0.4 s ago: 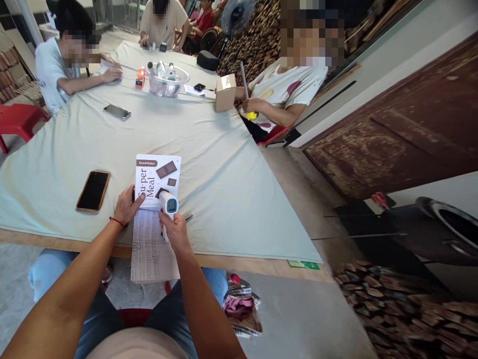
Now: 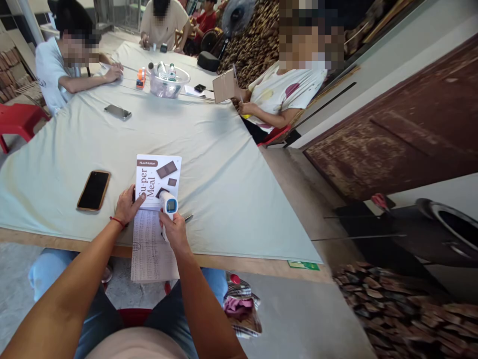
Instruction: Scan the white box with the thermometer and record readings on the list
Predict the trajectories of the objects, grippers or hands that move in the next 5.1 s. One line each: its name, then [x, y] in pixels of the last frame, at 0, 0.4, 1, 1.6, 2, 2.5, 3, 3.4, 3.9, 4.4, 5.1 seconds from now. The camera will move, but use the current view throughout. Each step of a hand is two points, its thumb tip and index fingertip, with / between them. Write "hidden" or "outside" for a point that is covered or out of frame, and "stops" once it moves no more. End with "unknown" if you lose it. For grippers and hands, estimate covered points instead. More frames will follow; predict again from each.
white and blue infrared thermometer: [167, 206] [183, 209] [211, 215] [222, 219] [223, 228] stops
black pen: [186, 219] [186, 219] [186, 219] [186, 219] [185, 225] [204, 219] [186, 225] [179, 225] [177, 225] [178, 225] [181, 225]
white Super Meal box: [158, 182] [157, 182] [156, 181] [156, 181] [158, 181] [163, 187] stops
left hand: [144, 195]/[141, 190] [144, 195]/[142, 190] [143, 194]/[141, 188] [150, 205]/[140, 186] [150, 206]/[139, 185] [151, 212]/[142, 185] [152, 215]/[141, 184] stops

